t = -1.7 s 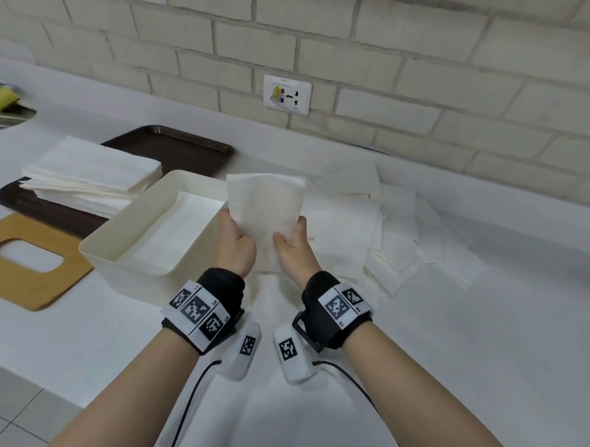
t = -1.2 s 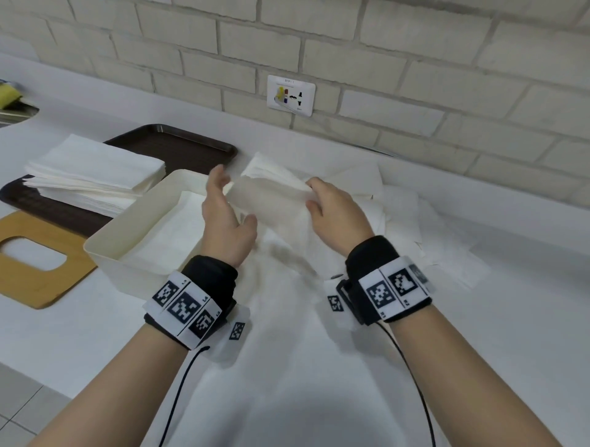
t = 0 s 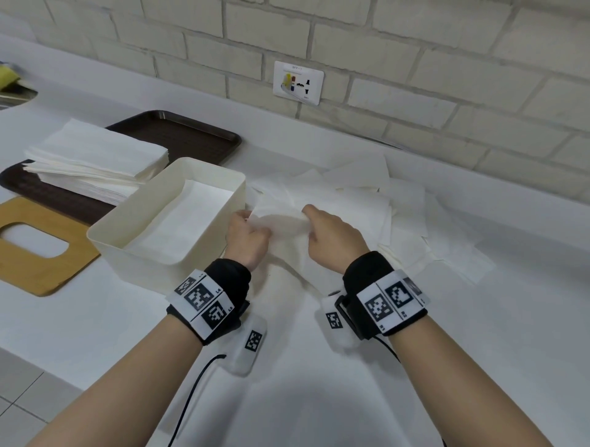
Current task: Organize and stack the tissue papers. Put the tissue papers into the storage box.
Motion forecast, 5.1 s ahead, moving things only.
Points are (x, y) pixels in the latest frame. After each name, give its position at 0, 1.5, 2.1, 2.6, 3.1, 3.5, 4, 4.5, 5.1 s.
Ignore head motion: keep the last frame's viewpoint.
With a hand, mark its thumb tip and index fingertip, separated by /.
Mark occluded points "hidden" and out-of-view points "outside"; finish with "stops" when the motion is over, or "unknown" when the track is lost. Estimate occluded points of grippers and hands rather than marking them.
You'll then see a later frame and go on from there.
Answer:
stack of white tissues: (279, 226) (229, 203) (187, 216) (187, 218) (187, 221) stops
left hand: (268, 228)/(255, 215) (219, 223)/(214, 189) (157, 245)/(168, 214) (166, 237)/(157, 239) (188, 258)/(205, 232) (182, 265)/(205, 234) (180, 260)/(196, 245) (192, 232)/(197, 231) (307, 251)/(302, 255)
right hand: (317, 233)/(302, 218) (262, 147)/(254, 128) (224, 180)/(214, 182) (217, 193)/(211, 191) (214, 209)/(181, 200) (201, 219)/(187, 200) (211, 220)/(185, 211) (215, 178)/(207, 173) (344, 273)/(335, 261)

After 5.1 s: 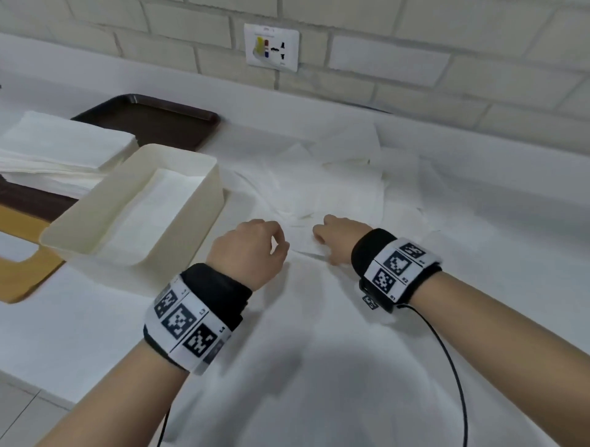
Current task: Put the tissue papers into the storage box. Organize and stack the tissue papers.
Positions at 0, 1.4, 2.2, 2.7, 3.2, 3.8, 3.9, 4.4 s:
stack of white tissues: hidden (316, 214) (289, 212) (299, 208) (337, 226) (301, 230) (293, 230) (286, 232)
white tissue sheet: hidden hidden (365, 168) (362, 190) (342, 223) hidden hidden hidden
left hand: (286, 235)/(281, 239) (292, 178)/(305, 182) (265, 189)/(277, 188) (290, 185)/(290, 202) (319, 186)/(333, 209) (286, 192)/(280, 180) (276, 193)/(274, 183) (262, 210)/(268, 194)
right hand: (331, 253)/(321, 241) (351, 250)/(345, 214) (392, 155)/(382, 165) (414, 115)/(399, 114) (369, 156)/(362, 159) (351, 223)/(350, 188) (348, 223)/(346, 194) (356, 209)/(343, 213)

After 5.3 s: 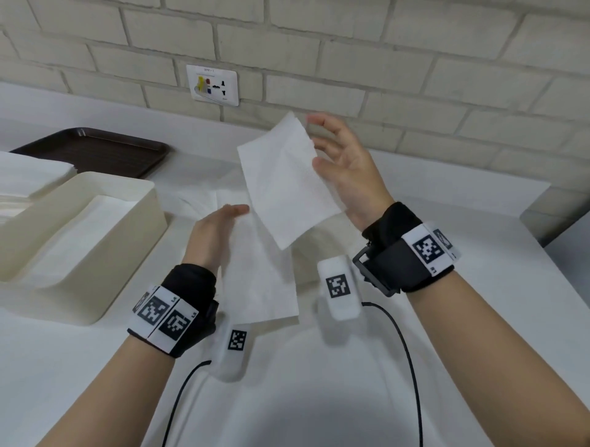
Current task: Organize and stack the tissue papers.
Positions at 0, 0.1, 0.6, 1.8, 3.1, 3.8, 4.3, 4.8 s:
stack of white tissues: (258, 267) (262, 268) (245, 229) (239, 239) (269, 217) (270, 217) (277, 239) (281, 230)
white tissue sheet: (288, 180) (273, 191) hidden hidden hidden hidden hidden hidden
white tissue sheet: hidden hidden (313, 242) (321, 208) (308, 191) (284, 228) (281, 244) hidden
left hand: (239, 202)/(251, 208) (227, 184)/(253, 201) (221, 202)/(234, 214) (211, 227)/(228, 199) (246, 184)/(260, 182) (266, 180)/(264, 175) (272, 176)/(285, 185) (261, 196)/(243, 167)
right hand: (313, 166)/(305, 122) (309, 182)/(289, 151) (313, 254)/(329, 226) (342, 161)/(332, 162) (350, 177)/(344, 174) (284, 153)/(285, 151) (280, 154)/(279, 152) (295, 197)/(302, 187)

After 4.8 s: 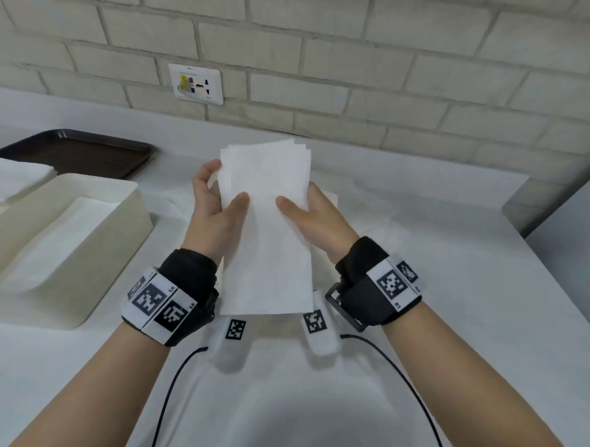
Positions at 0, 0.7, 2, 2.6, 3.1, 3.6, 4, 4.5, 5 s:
stack of white tissues: (266, 227) (244, 204) (246, 213) (248, 224) (236, 244) (236, 235) (239, 228) (217, 242) (183, 225)
left hand: (245, 193)/(226, 165) (241, 216)/(222, 192) (228, 227)/(219, 201) (223, 201)/(189, 151) (220, 244)/(222, 231) (220, 223)/(196, 222) (225, 215)/(215, 209) (201, 234)/(204, 214) (165, 253)/(179, 220)
right hand: (279, 194)/(286, 184) (265, 206)/(270, 199) (264, 218)/(273, 206) (271, 199)/(262, 190) (273, 237)/(258, 220) (275, 228)/(260, 211) (263, 219)/(260, 204) (236, 179)/(229, 169) (211, 159)/(197, 150)

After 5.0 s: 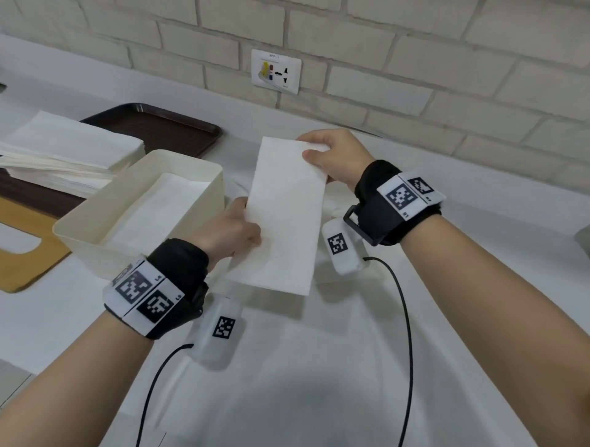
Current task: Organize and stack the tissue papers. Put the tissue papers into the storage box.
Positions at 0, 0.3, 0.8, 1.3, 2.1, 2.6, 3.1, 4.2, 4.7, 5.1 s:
stack of white tissues: (284, 215) (250, 194) (165, 198) (167, 216) (162, 210) (154, 214) stops
stack of white tissues: hidden hidden hidden hidden hidden hidden (260, 220) (271, 204) (283, 224) (289, 215)
white tissue sheet: hidden hidden hidden hidden hidden hidden (291, 206) (326, 165) (298, 191) (292, 215)
left hand: (264, 239)/(267, 207) (227, 212)/(239, 195) (131, 222)/(139, 198) (131, 250)/(138, 225) (162, 230)/(142, 246) (234, 190)/(238, 203) (270, 225)/(261, 216) (271, 184)/(280, 174) (284, 202)/(297, 184) (271, 173)/(279, 190)
right hand: (307, 152)/(292, 141) (281, 142)/(267, 141) (199, 156)/(180, 151) (199, 183)/(192, 183) (175, 184)/(167, 187) (291, 210)/(291, 189) (295, 228)/(298, 215) (350, 175)/(345, 171) (310, 200)/(310, 201) (307, 211)/(323, 207)

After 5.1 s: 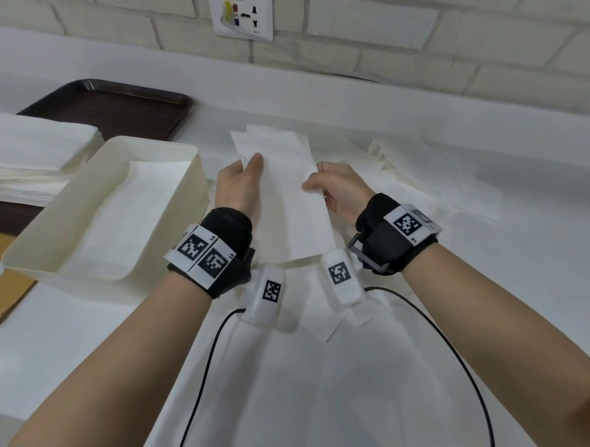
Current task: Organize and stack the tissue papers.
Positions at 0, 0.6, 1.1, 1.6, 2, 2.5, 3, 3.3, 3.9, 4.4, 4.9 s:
stack of white tissues: (284, 195) (270, 209) (254, 227) (255, 224) (252, 229) (264, 224) (283, 165) (273, 181) (292, 188) (284, 188) (256, 161)
white tissue sheet: hidden hidden hidden hidden (308, 189) (353, 154) (354, 192) (362, 130) (296, 188) hidden hidden
left hand: (255, 149)/(268, 168) (248, 170)/(250, 183) (231, 210)/(224, 166) (242, 206)/(240, 188) (237, 212)/(237, 184) (265, 181)/(276, 183) (256, 137)/(268, 149) (265, 154)/(278, 165) (272, 156)/(282, 146) (286, 195)/(271, 171) (247, 176)/(223, 141)
right hand: (304, 187)/(322, 181) (285, 183)/(300, 187) (280, 207)/(304, 176) (292, 210)/(312, 175) (315, 175)/(331, 148) (357, 118)/(357, 96) (352, 164)/(349, 156) (377, 115)/(388, 59) (313, 160)/(327, 149) (295, 182)/(302, 160) (275, 173)/(280, 154)

